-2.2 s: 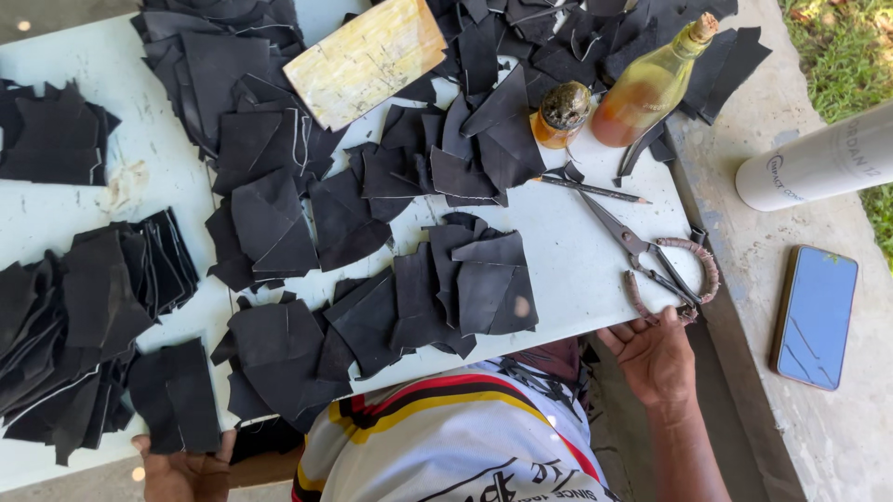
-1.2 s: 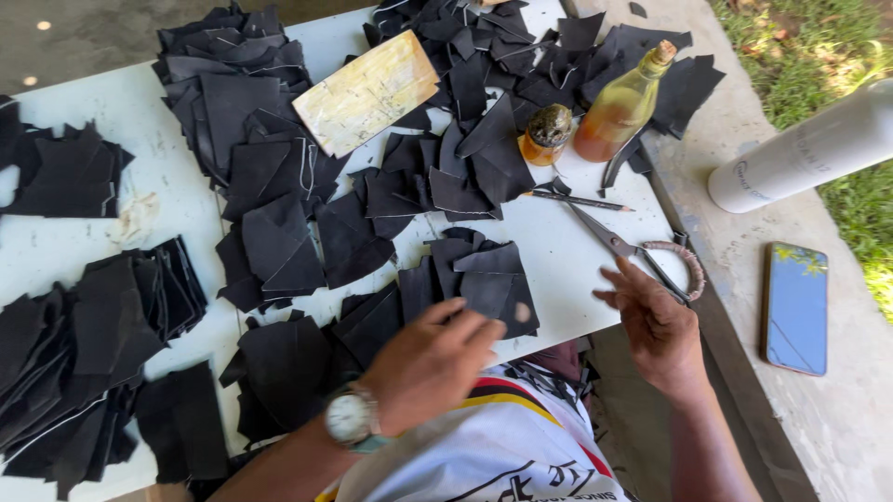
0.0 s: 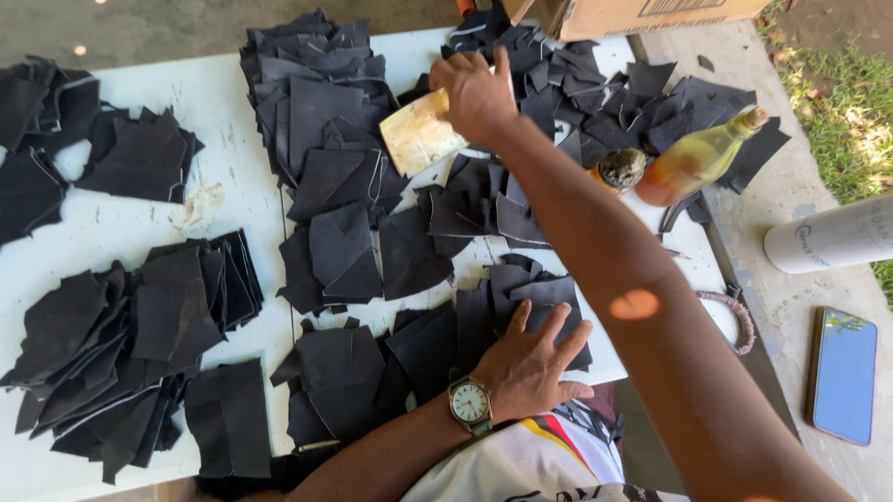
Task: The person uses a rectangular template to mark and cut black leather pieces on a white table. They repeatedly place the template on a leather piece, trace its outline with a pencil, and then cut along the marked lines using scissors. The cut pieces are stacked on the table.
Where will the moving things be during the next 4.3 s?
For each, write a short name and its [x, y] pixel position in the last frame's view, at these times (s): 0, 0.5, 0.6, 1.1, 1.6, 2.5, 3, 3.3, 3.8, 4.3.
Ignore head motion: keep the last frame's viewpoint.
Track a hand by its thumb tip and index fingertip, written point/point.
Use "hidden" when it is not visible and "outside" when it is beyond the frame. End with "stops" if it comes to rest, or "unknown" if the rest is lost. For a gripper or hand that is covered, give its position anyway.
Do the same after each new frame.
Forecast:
yellowish rectangular template: [426, 131] [481, 105] [545, 173] [612, 334] [605, 327] [584, 326] [587, 324] [589, 320] [622, 317] [622, 317]
squarish black leather piece: [550, 307] [550, 307] [550, 307] [550, 307] [491, 316] [494, 330] [503, 326] [494, 326] [554, 380] [558, 392]
pile of black leather pieces: [481, 310] [481, 310] [481, 310] [481, 310] [428, 306] [439, 289] [460, 297] stops
left hand: [590, 397]/[586, 320] [580, 383]/[570, 315] [570, 376]/[560, 312] [558, 380]/[551, 322] [489, 372]/[494, 311] [490, 345]/[458, 285] [491, 320]/[479, 287] [479, 314]/[465, 288] [528, 355]/[521, 322] [534, 357]/[531, 337]
right hand: [442, 119]/[437, 82] [579, 102]/[596, 97] [605, 167]/[608, 144] [627, 317]/[609, 281] [616, 308]/[602, 284] [582, 343]/[596, 285] [586, 337]/[599, 288] [587, 333]/[602, 286] [583, 361]/[583, 302] [572, 403]/[552, 327]

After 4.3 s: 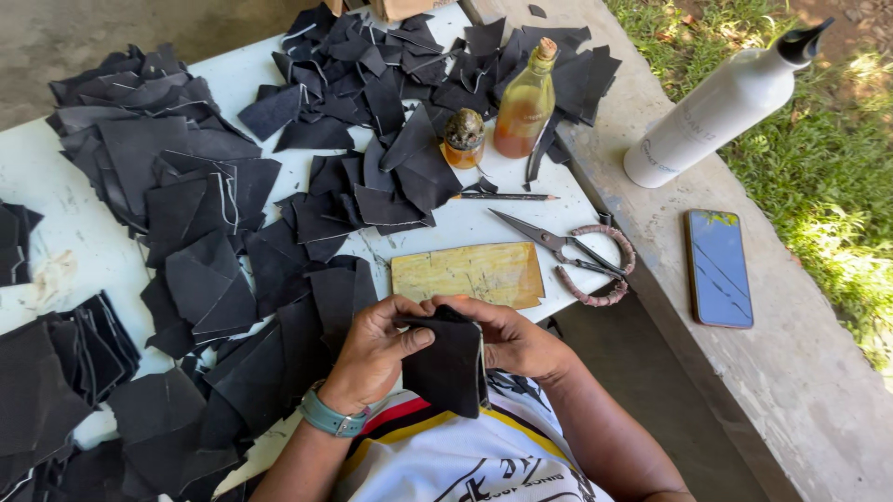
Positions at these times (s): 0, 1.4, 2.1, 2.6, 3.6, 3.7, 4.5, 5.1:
squarish black leather piece: [444, 363] [435, 279] [437, 274] [438, 275] [428, 269] [428, 269] [430, 266] [435, 286]
tapered black leather piece: [480, 365] [504, 275] [503, 267] [498, 267] [500, 281] [502, 278] [511, 277] [510, 276]
left hand: [430, 335]/[426, 317] [458, 339]/[439, 260] [436, 340]/[437, 257] [451, 326]/[438, 271] [487, 341]/[493, 258] [491, 339]/[494, 256] [503, 339]/[498, 253] [446, 267]/[433, 231]
right hand: [468, 369]/[439, 302] [523, 327]/[533, 263] [508, 325]/[528, 255] [486, 321]/[491, 261] [555, 293]/[543, 240] [556, 287]/[542, 236] [561, 286]/[547, 238] [510, 309]/[505, 270]

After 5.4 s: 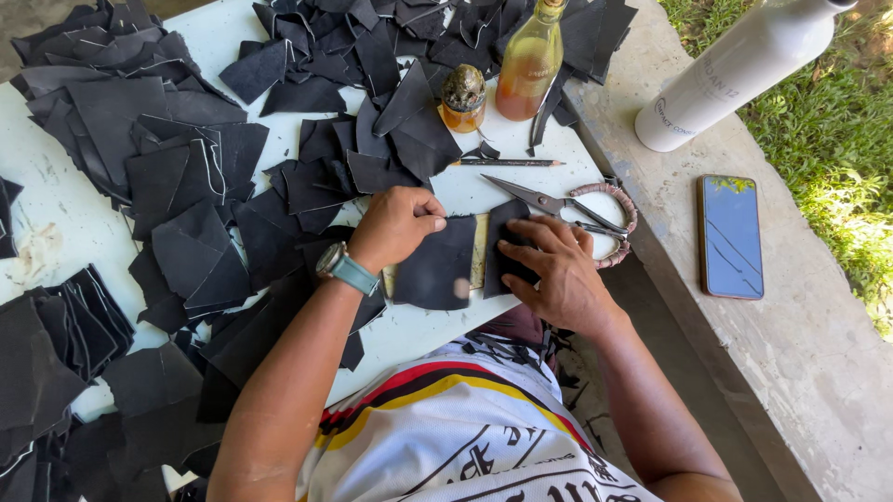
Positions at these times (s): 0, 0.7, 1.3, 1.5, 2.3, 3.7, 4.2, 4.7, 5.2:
left hand: [442, 222]/[439, 214] [449, 216]/[450, 209] [442, 222]/[442, 214] [436, 223]/[438, 216] [450, 218]/[448, 211] [431, 303]/[414, 261] [422, 300]/[404, 284] [418, 299]/[403, 276] [410, 302]/[398, 274]
right hand: [508, 283]/[501, 246] [498, 278]/[493, 252] [498, 276]/[494, 251] [499, 277]/[494, 252] [499, 278]/[493, 253] [529, 300]/[541, 219] [533, 282]/[531, 225] [528, 288]/[532, 230] [527, 295]/[533, 208]

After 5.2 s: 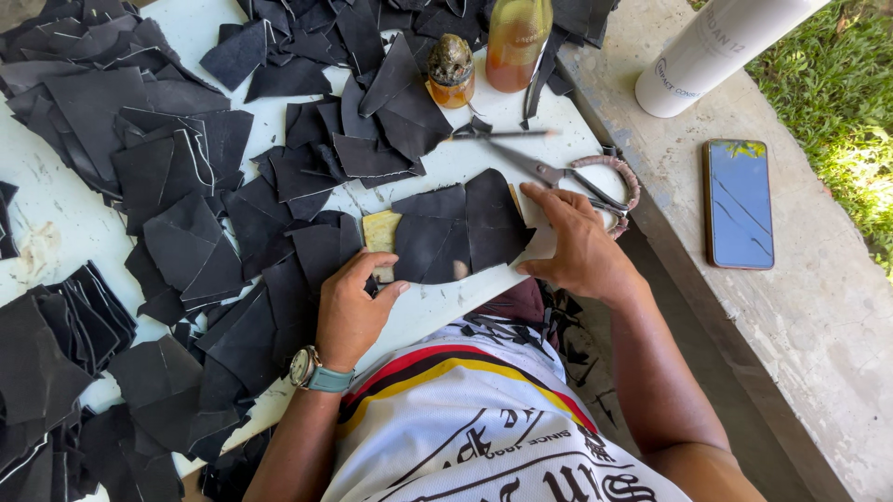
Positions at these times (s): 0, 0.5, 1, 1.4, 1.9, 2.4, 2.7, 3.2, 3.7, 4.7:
black pencil: [504, 134] [504, 134] [504, 134] [504, 134] [504, 134] [504, 134] [492, 119] [492, 123] [518, 108] [462, 205]
left hand: [405, 284]/[390, 257] [415, 286]/[400, 257] [415, 284]/[399, 256] [357, 242]/[366, 228] [352, 243]/[365, 229] [374, 244]/[379, 231] [379, 242]/[384, 230] [381, 251]/[382, 236] [385, 256]/[383, 235] [406, 264]/[404, 236]
right hand: [523, 273]/[527, 182] [528, 267]/[521, 176] [515, 247]/[517, 181] [485, 238]/[486, 191] [481, 241]/[485, 186] [494, 206]/[493, 174] [534, 110]/[519, 101] [536, 118]/[517, 110] [566, 114]/[554, 105] [434, 205]/[453, 200]

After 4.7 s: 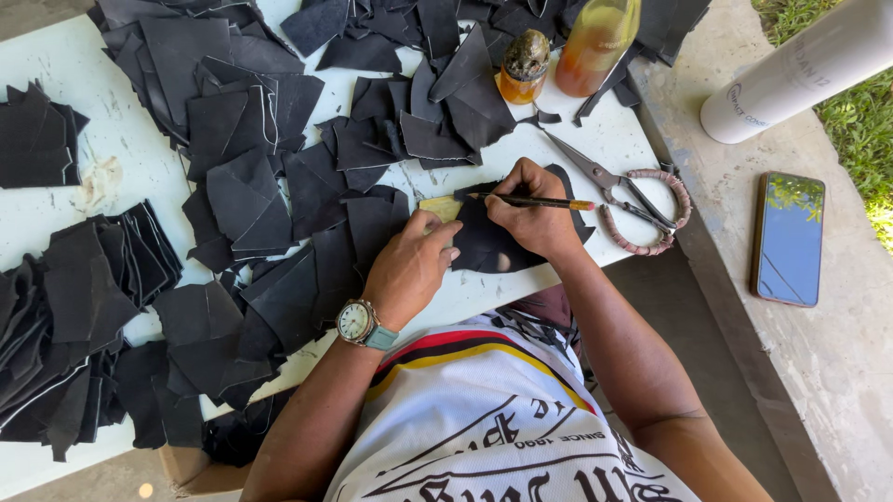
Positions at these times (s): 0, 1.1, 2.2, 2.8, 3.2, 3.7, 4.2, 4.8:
squarish black leather piece: [481, 234] [481, 234] [481, 234] [500, 236] [498, 232] [480, 241] [473, 243] [470, 260]
tapered black leather piece: [561, 206] [561, 206] [561, 206] [561, 206] [565, 201] [551, 205] [546, 204] [548, 242]
black pencil: [532, 201] [521, 209] [519, 257] [651, 140] stops
left hand: [455, 252]/[457, 225] [453, 252]/[457, 225] [453, 241]/[456, 229] [511, 214]/[498, 180] [502, 197]/[495, 182] [504, 226]/[513, 189] [497, 220]/[502, 184] [498, 237]/[506, 211]
right hand: [490, 200]/[509, 198] [483, 199]/[503, 197] [474, 256]/[495, 253] [611, 184]/[639, 145] [562, 205]/[586, 131] [533, 221]/[520, 182] [522, 217]/[511, 180] [521, 213]/[524, 198]

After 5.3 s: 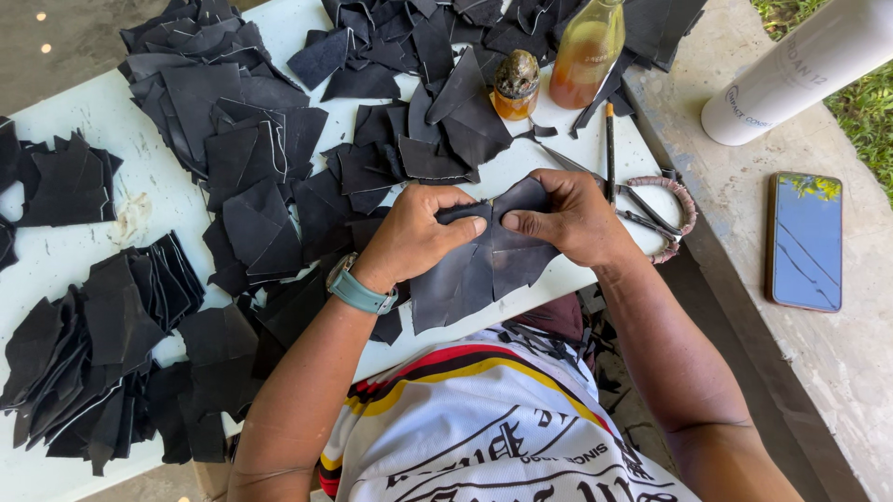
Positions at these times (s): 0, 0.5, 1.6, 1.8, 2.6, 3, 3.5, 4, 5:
squarish black leather piece: [452, 269] [450, 269] [422, 177] [449, 177] [459, 169] [460, 178] [470, 207] [477, 210] [469, 224]
tapered black leather piece: [522, 240] [519, 240] [505, 156] [535, 161] [550, 158] [548, 157] [525, 198] [538, 200] [542, 214]
left hand: [480, 225]/[478, 216] [478, 223]/[476, 216] [457, 221]/[447, 188] [475, 225]/[473, 206] [486, 224]/[482, 217] [467, 246]/[474, 211] [484, 224]/[486, 204] [494, 218]/[493, 194] [454, 246]/[458, 206]
right hand: [506, 223]/[506, 208] [502, 219]/[507, 208] [582, 190]/[544, 168] [519, 221]/[511, 200] [514, 221]/[513, 187] [515, 226]/[516, 211] [531, 244]/[536, 172] [516, 220]/[514, 181] [544, 199]/[529, 194]

